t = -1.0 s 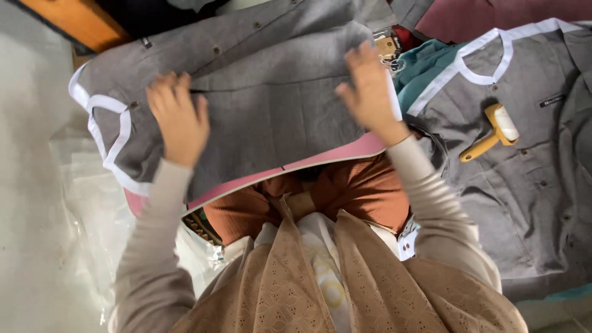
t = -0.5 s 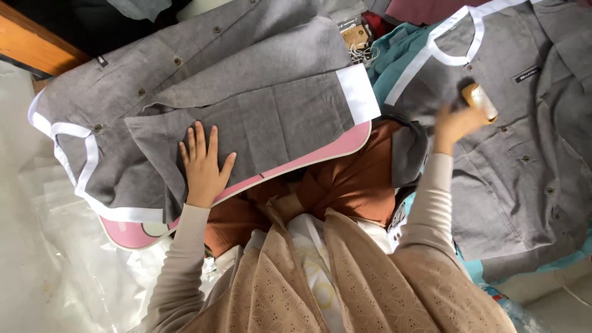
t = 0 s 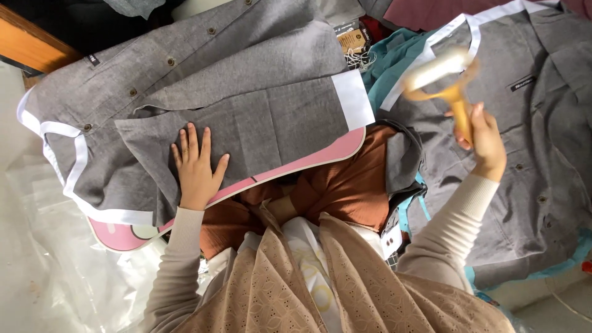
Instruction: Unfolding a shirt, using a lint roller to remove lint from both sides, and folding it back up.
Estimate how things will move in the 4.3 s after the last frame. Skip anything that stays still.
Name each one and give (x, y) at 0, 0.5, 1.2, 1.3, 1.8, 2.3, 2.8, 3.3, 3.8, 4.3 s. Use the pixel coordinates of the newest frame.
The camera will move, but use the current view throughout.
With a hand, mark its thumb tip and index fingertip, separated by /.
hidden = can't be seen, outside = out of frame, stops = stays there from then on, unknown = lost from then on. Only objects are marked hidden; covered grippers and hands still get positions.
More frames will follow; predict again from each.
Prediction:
yellow-handled lint roller: (448, 88) (252, 107) (211, 138) (171, 160) (350, 99) (143, 182) (323, 118) (166, 184) (327, 129) (216, 166)
grey shirt with white trim: (199, 106) (199, 106) (187, 117) (189, 116) (191, 124) (187, 117) (189, 120) (192, 119) stops
left hand: (226, 155)/(207, 129) (228, 156)/(208, 129) (155, 191)/(140, 176) (155, 191)/(147, 180) (150, 188)/(122, 178) (138, 189)/(135, 178) (119, 194)/(129, 186) (94, 204)/(123, 189) (123, 194)/(125, 187) (121, 195)/(125, 188)
right hand: (464, 110)/(447, 113) (273, 93)/(306, 109) (257, 113)/(293, 111) (217, 130)/(250, 127) (381, 85)/(398, 93) (187, 154)/(218, 150) (350, 104)/(383, 112) (194, 162)/(221, 159) (356, 116)/(379, 123) (235, 140)/(267, 145)

